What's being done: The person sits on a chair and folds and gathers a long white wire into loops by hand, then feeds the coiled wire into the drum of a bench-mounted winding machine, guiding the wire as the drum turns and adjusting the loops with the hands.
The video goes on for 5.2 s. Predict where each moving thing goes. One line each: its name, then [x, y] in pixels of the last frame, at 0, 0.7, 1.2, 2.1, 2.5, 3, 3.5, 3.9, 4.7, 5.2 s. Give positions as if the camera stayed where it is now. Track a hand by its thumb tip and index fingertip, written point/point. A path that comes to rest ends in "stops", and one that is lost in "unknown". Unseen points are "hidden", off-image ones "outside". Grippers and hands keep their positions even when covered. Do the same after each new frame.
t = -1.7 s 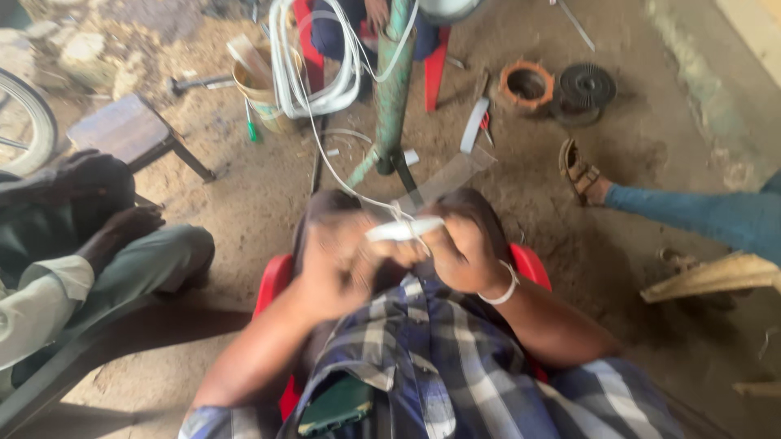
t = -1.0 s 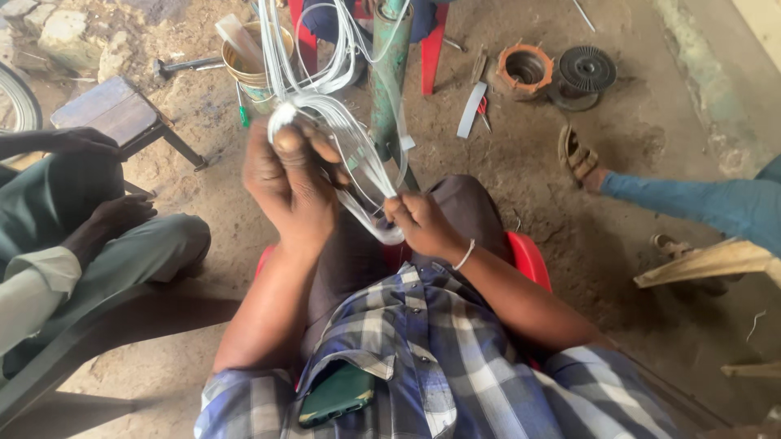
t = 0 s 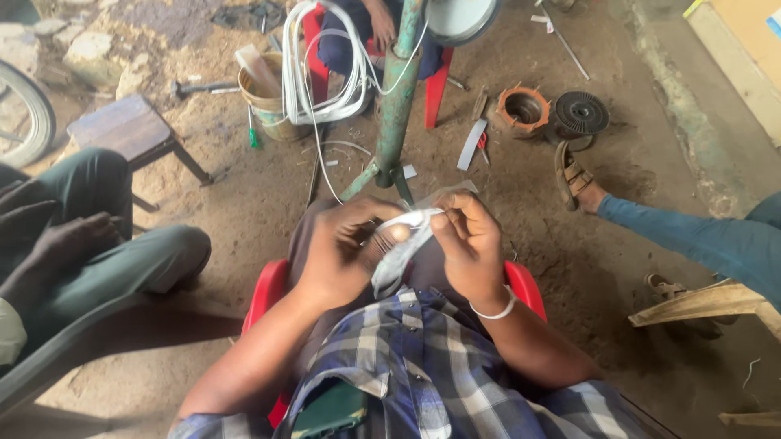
white wire coil: [400, 246] [415, 319] [410, 312] [415, 228] [376, 191] [395, 208] [407, 214] [407, 255] [422, 240] [392, 221]
left hand: [399, 233]/[401, 224] [415, 357]/[417, 346] [440, 364]/[434, 358] [401, 211]/[410, 211] [342, 171]/[355, 171] [379, 179]/[392, 175] [407, 196]/[411, 189] [405, 234]/[408, 233] [406, 229]/[422, 237] [359, 188]/[380, 195]
right hand: [435, 221]/[435, 209] [443, 342]/[438, 330] [433, 343]/[435, 313] [431, 221]/[409, 221] [410, 226]/[405, 238] [419, 182]/[423, 160] [433, 180]/[428, 166] [440, 230]/[430, 216] [453, 220]/[429, 230] [409, 235]/[404, 253]

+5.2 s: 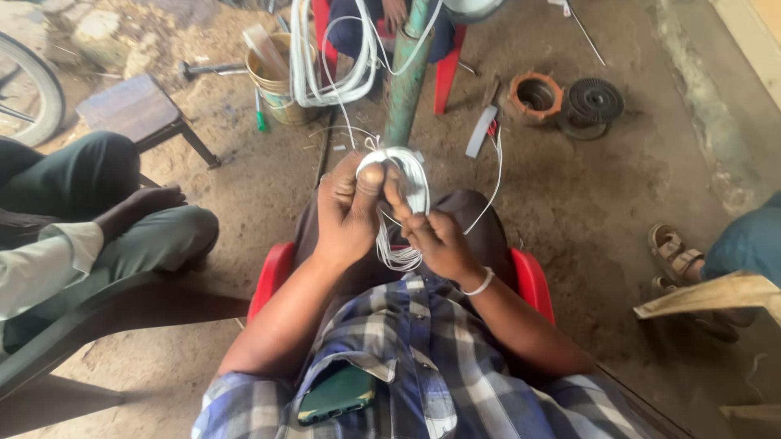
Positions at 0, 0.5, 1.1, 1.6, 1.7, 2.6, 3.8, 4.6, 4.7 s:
white wire coil: [400, 205] [397, 200] [414, 219] [423, 271] [428, 272] [444, 262] [419, 305] stops
left hand: [369, 171]/[389, 178] [366, 161]/[381, 164] [413, 204]/[414, 203] [422, 271]/[422, 266] [426, 276]/[427, 270] [429, 269]/[443, 273] [414, 333]/[416, 321] stops
right hand: [416, 220]/[411, 237] [428, 203]/[427, 178] [439, 201]/[436, 189] [447, 264]/[447, 260] [451, 271]/[446, 260] [462, 262]/[463, 242] [439, 312]/[437, 308] [440, 315]/[444, 297] [441, 310]/[445, 296]

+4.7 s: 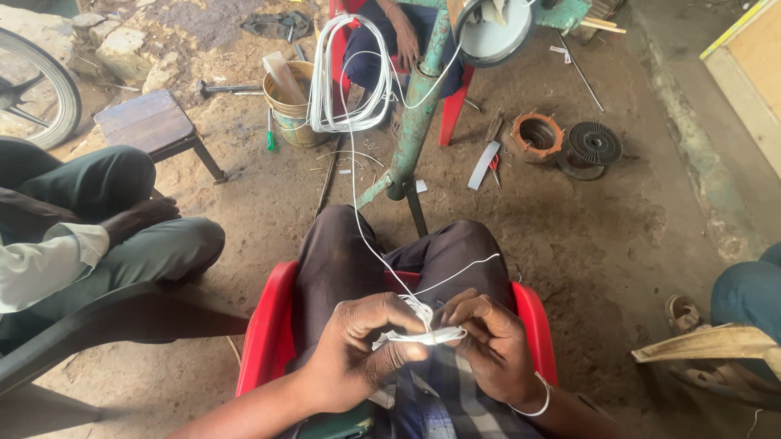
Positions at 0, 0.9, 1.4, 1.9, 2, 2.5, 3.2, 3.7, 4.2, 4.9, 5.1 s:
white wire coil: [421, 329] [421, 343] [413, 340] [446, 295] [448, 273] [497, 190] [488, 163] [500, 187] [490, 155] [489, 157] [484, 161]
left hand: [423, 357]/[421, 342] [424, 373]/[413, 359] [421, 373]/[424, 366] [439, 302]/[445, 310] [443, 279]/[452, 287] [478, 193]/[486, 188] [507, 39]/[512, 56] [452, 136]/[493, 88] [463, 90]/[470, 57] [455, 89]/[476, 36] [460, 88]/[473, 37]
right hand: [446, 340]/[450, 326] [439, 357]/[435, 350] [449, 354]/[431, 346] [454, 304]/[455, 294] [458, 292]/[446, 295] [482, 215]/[474, 227] [499, 149]/[516, 102] [509, 151]/[513, 104] [493, 95]/[501, 48] [494, 89]/[505, 43] [496, 92]/[508, 53]

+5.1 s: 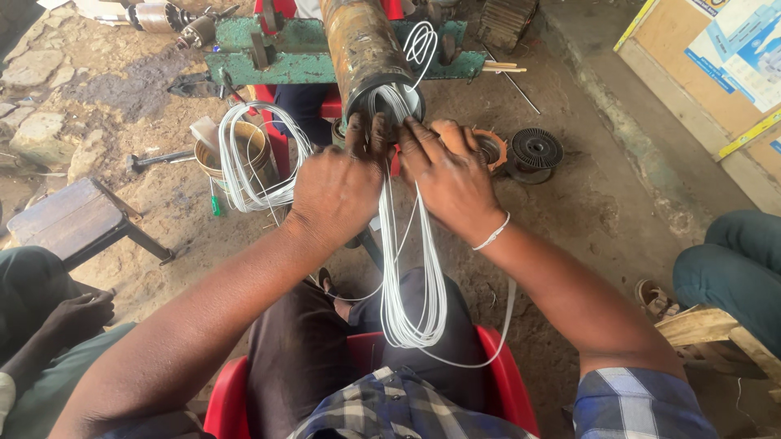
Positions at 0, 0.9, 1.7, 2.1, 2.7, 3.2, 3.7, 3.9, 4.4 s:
white wire coil: [409, 226] [424, 230] [427, 245] [433, 246] [417, 250] [424, 241] [435, 238] [435, 238] [422, 248]
left hand: [372, 163]/[373, 116] [377, 169]/[386, 122] [375, 168]/[374, 126] [378, 177]/[379, 128] [376, 178]/[366, 161] [387, 179]/[380, 156] [404, 180]/[384, 155] [406, 183]/[383, 165] [396, 183]/[383, 170]
right hand: [406, 161]/[408, 125] [418, 159]/[413, 123] [413, 167]/[405, 129] [421, 173]/[408, 133] [429, 189]/[419, 157] [429, 177]/[422, 149] [438, 165]/[432, 134] [424, 180]/[424, 135] [426, 168]/[413, 125]

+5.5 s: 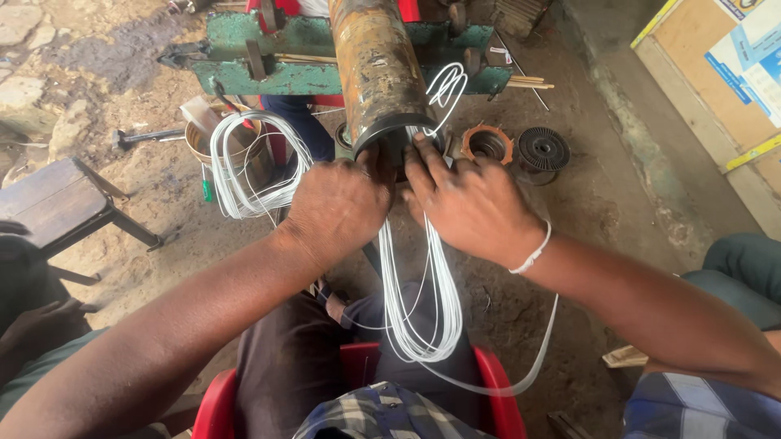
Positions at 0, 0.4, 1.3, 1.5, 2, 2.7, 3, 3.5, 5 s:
white wire coil: [415, 256] [420, 254] [417, 247] [416, 242] [424, 241] [420, 230] [415, 229] [415, 220] [403, 211]
left hand: [382, 191]/[371, 176] [390, 189]/[375, 180] [392, 179]/[379, 177] [387, 179]/[373, 174] [390, 173]/[376, 164] [384, 182]/[368, 183] [375, 201]/[359, 193] [384, 182]/[364, 182] [375, 177]/[364, 176]
right hand: [418, 194]/[422, 154] [419, 196]/[419, 156] [419, 167]/[410, 130] [412, 197]/[417, 151] [422, 181]/[422, 136] [419, 177]/[428, 146] [419, 195]/[419, 158] [422, 181]/[430, 155] [415, 176]/[420, 162]

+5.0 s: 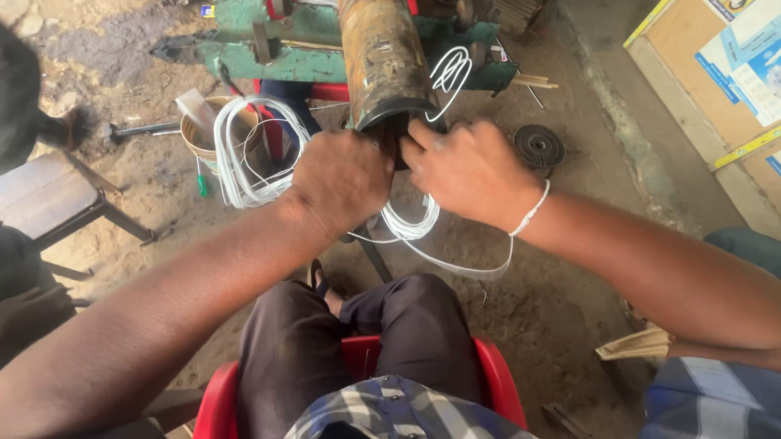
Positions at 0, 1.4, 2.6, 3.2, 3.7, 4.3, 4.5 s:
white wire coil: [409, 205] [416, 196] [412, 166] [416, 129] [412, 136] [402, 127] [398, 125]
left hand: [381, 170]/[369, 169] [385, 191]/[373, 191] [379, 180]/[370, 172] [383, 183]/[383, 149] [374, 187]/[371, 189] [332, 100]/[339, 85] [340, 72]/[359, 77]
right hand: [422, 169]/[427, 154] [438, 154]/[429, 139] [424, 181]/[437, 151] [435, 181]/[425, 142] [437, 161]/[434, 136] [394, 173]/[402, 141] [384, 158]/[402, 150]

